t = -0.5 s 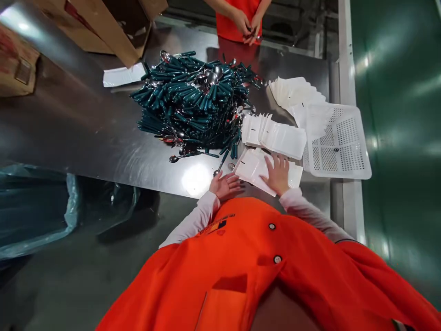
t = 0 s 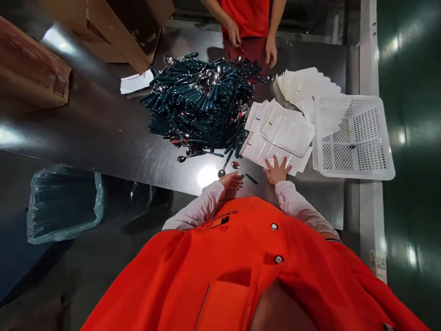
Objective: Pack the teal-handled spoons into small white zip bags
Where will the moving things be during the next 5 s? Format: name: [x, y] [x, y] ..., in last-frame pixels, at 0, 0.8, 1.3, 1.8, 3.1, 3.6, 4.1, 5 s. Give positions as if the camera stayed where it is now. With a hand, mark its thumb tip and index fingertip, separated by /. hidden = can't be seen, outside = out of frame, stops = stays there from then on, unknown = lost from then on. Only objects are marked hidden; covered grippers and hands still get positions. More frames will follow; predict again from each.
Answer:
left hand: [236, 170]/[242, 176] [218, 132]/[239, 122] [217, 142]/[233, 142] [234, 166]/[234, 168] [188, 212]/[189, 223] [216, 162]/[224, 179] [203, 183]/[209, 166] [167, 168]/[169, 167]
right hand: [265, 170]/[266, 161] [299, 141]/[268, 135] [285, 157]/[269, 148] [269, 145]/[251, 141] [264, 169]/[263, 170] unknown

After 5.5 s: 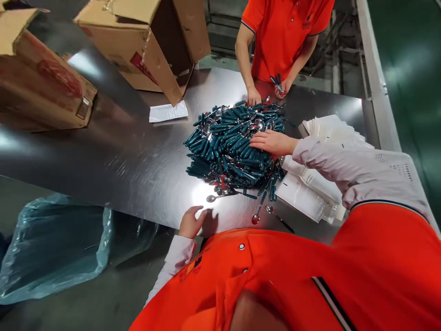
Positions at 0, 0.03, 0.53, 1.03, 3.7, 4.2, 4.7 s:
bunch of teal-handled spoons: hidden hidden [261, 137] [272, 119] [256, 227] [256, 226] [261, 212]
right hand: [264, 153]/[249, 147] [263, 152]/[249, 147] [259, 149]/[252, 149] [260, 134]/[262, 127] [236, 240]/[249, 214] [235, 239]/[248, 216] [247, 220]/[266, 205]

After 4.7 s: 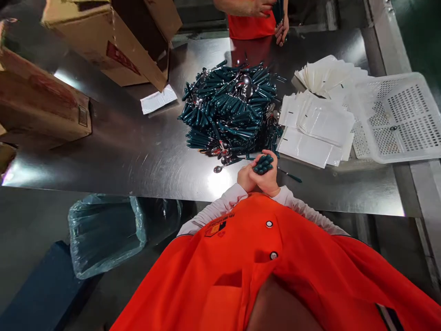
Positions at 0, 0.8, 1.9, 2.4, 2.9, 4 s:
bunch of teal-handled spoons: [263, 165] [254, 167] [255, 169] [249, 174] [244, 180] [251, 175]
small white zip bag: hidden hidden [331, 128] [306, 183] [283, 180] [294, 171]
left hand: [257, 172]/[258, 170] [254, 173]/[253, 170] [254, 176]/[249, 174] [245, 181]/[241, 176] [246, 183]/[243, 178] [255, 181]/[259, 165]
right hand: [249, 169]/[263, 152] [297, 180]/[295, 180] [299, 128]/[308, 121] [284, 178]/[282, 175] [261, 182]/[262, 179] [260, 173]/[258, 172]

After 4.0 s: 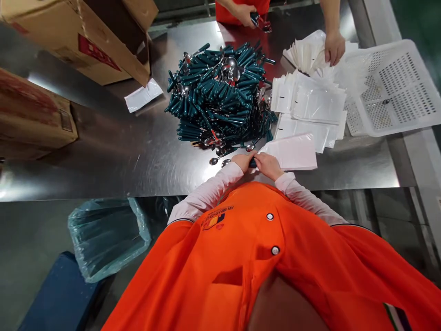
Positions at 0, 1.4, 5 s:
bunch of teal-handled spoons: [247, 163] [235, 146] hidden
small white zip bag: [289, 154] [241, 159] [233, 170]
left hand: [251, 168]/[254, 152] [239, 128]/[232, 127] unknown
right hand: [256, 160]/[253, 159] [230, 167]/[229, 152] [226, 160]/[232, 161]

